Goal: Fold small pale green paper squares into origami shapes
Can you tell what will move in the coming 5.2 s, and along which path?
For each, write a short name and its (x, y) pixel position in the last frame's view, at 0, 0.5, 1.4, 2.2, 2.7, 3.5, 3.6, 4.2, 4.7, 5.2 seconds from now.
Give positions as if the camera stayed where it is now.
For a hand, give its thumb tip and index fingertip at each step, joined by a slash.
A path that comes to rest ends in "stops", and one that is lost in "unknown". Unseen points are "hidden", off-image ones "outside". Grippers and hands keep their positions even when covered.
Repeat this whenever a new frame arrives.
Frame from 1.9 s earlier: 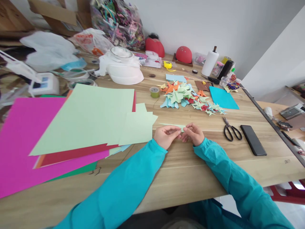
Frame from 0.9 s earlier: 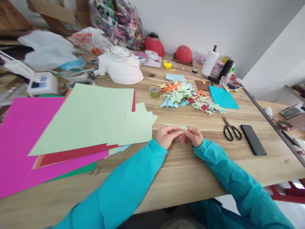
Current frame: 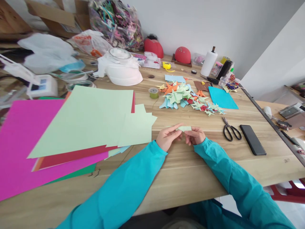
pale green origami figure: (184, 128) (183, 127) (184, 126) (189, 126) (192, 128) (188, 141) (187, 141) (185, 142) (184, 144) (188, 137)
left hand: (182, 131)/(183, 123) (176, 126)/(176, 122) (176, 126)/(176, 124) (183, 134)/(183, 129) (181, 132)/(183, 130) (182, 133)/(180, 133) (183, 134)/(180, 135) (181, 135)/(184, 127) (181, 134)/(184, 134) (182, 135)/(183, 128)
right hand: (184, 131)/(186, 136) (187, 126)/(188, 135) (182, 132)/(178, 132) (183, 130)/(183, 132) (186, 133)/(186, 130) (191, 144)/(188, 144) (190, 145)/(188, 145) (192, 146)/(186, 147) (190, 147)/(185, 148) (193, 143)/(185, 141)

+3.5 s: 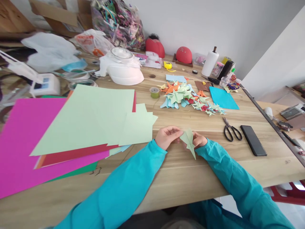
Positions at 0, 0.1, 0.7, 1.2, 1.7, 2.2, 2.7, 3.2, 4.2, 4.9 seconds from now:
pale green origami figure: (188, 141) (188, 141) (186, 142) (185, 144) (188, 137) (197, 125) (188, 131) (181, 128) (175, 93) (177, 93)
left hand: (183, 132)/(181, 132) (184, 134)/(181, 134) (182, 135)/(184, 126) (182, 133)/(184, 134) (182, 135)/(184, 128) (174, 126)/(175, 125) (177, 127)/(175, 127) (173, 122)/(171, 122) (165, 115)/(165, 116) (168, 117)/(168, 118)
right hand: (191, 144)/(189, 144) (191, 145)/(189, 145) (193, 145)/(187, 146) (190, 147)/(185, 148) (194, 143)/(185, 141) (189, 128)/(192, 129) (183, 138)/(183, 131) (182, 135)/(182, 136) (173, 101)/(174, 107) (195, 126)/(196, 134)

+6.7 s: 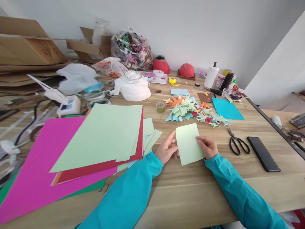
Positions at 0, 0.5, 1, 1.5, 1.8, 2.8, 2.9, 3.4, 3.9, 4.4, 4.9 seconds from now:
small pale green paper sheet: (190, 144) (189, 145) (183, 135) (187, 143) (187, 142) (189, 145) (190, 145) (186, 138) stops
left hand: (179, 146)/(176, 127) (179, 148)/(187, 144) (181, 143)/(183, 143) (179, 148)/(183, 145) (179, 146)/(181, 146) (179, 145)/(183, 144) (181, 147)/(185, 147) (182, 147)/(183, 147) (179, 141)/(178, 146) (176, 138)/(173, 147) (180, 146)/(180, 140)
right hand: (198, 141)/(196, 138) (196, 143)/(196, 138) (195, 148)/(197, 136) (197, 145)/(197, 144) (198, 147)/(196, 143) (199, 143)/(197, 144) (198, 144)/(196, 143) (200, 147)/(197, 145) (196, 144)/(196, 139) (197, 143)/(195, 144) (196, 149)/(195, 148)

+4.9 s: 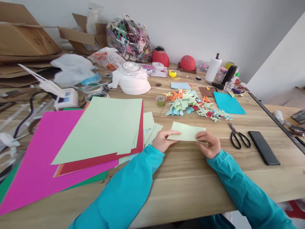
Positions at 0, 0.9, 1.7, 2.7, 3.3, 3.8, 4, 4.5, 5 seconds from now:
right hand: (198, 143)/(197, 142) (197, 142)/(198, 134) (194, 141)/(194, 140) (195, 145)/(194, 135) (203, 140)/(201, 137) (197, 140)/(197, 126) (195, 143)/(194, 135) (199, 137)/(200, 138) (199, 138)/(201, 138)

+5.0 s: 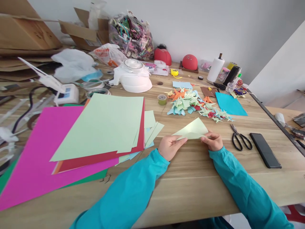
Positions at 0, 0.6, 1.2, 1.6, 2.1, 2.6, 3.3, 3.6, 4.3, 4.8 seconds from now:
small pale green paper sheet: (192, 130) (191, 136) (191, 136) (190, 138) (192, 140) (195, 143) (195, 144) (195, 143) (194, 143) (193, 148)
left hand: (188, 141)/(189, 140) (187, 141)/(187, 144) (186, 139)/(185, 142) (185, 138)/(184, 136) (185, 137)/(179, 124) (166, 133)/(164, 135) (134, 75)/(135, 75) (153, 98)/(155, 96) (181, 118)/(179, 111) (190, 145)/(188, 144)
right hand: (201, 138)/(203, 138) (197, 145)/(199, 141) (197, 143)/(199, 142) (194, 149)/(196, 146) (195, 143)/(198, 141) (194, 143)/(197, 139) (194, 142)/(197, 138) (194, 142)/(197, 138) (194, 142)/(197, 138) (196, 144)/(198, 133)

